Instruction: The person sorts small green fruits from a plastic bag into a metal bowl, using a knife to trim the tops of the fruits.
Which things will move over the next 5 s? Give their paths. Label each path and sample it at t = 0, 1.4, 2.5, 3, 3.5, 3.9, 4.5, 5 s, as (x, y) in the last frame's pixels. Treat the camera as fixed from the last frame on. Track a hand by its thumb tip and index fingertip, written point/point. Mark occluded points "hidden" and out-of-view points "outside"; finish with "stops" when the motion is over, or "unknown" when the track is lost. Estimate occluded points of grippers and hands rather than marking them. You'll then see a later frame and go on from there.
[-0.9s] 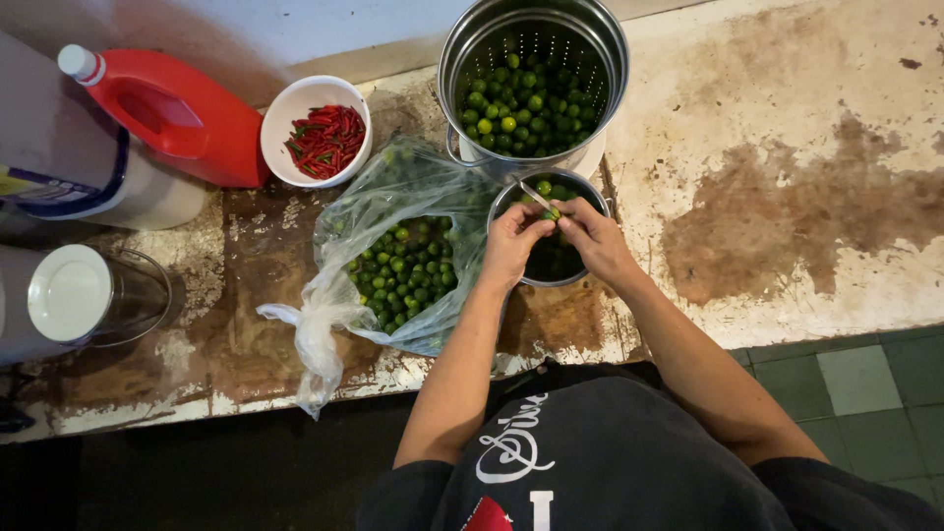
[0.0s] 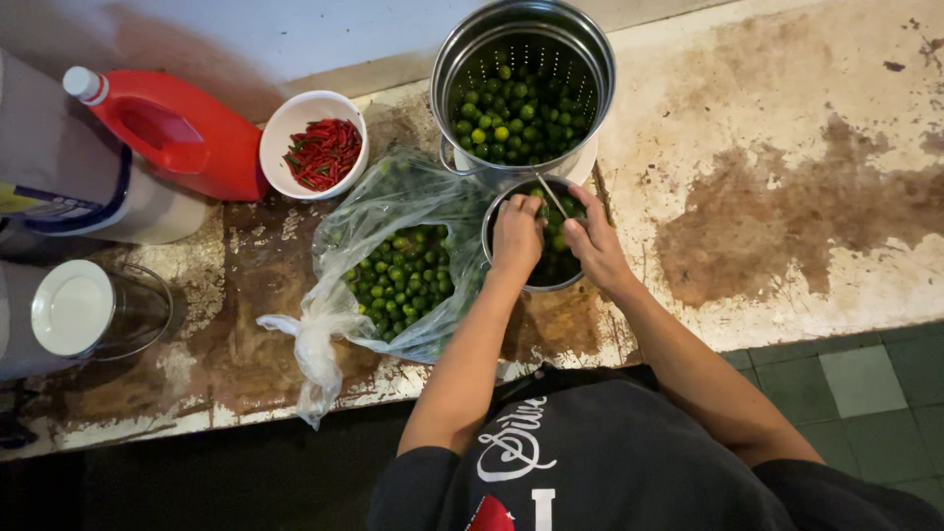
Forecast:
small knife: (559, 207) (533, 207) (561, 204) (550, 202) (535, 206) stops
right hand: (568, 222)/(573, 188) (554, 228)/(544, 203) (571, 224)/(571, 192) (567, 224)/(566, 193) (558, 229)/(555, 199) (556, 229)/(550, 202) (557, 230)/(544, 200) (556, 227)/(542, 206)

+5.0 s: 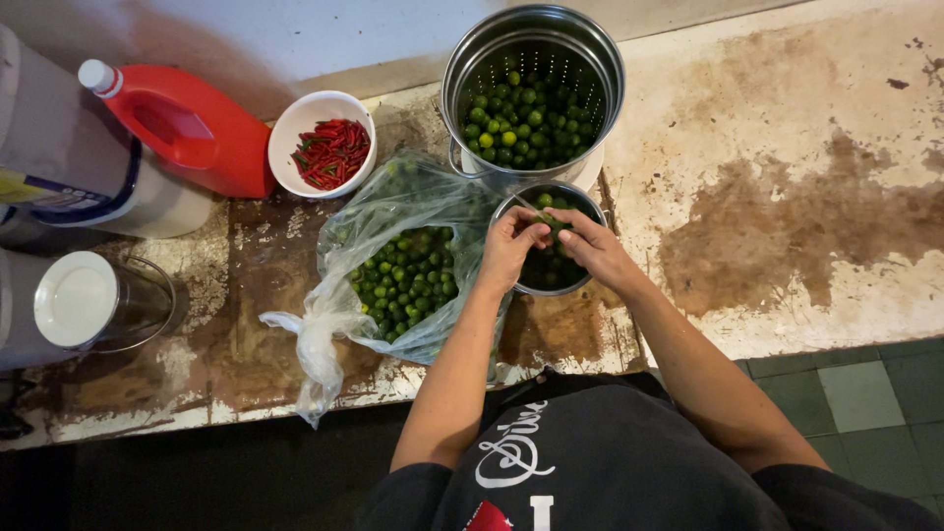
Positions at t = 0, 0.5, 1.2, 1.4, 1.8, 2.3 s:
small knife: (538, 214) (539, 214) (572, 203) (568, 202) (559, 201) (541, 211)
left hand: (544, 226)/(539, 222) (547, 232)/(541, 225) (543, 199)/(542, 180) (528, 233)/(536, 215) (544, 222)/(547, 202) (549, 223)/(550, 204)
right hand: (561, 235)/(547, 213) (561, 233)/(552, 223) (586, 223)/(586, 193) (579, 225)/(578, 196) (574, 225)/(572, 199) (564, 235)/(563, 206)

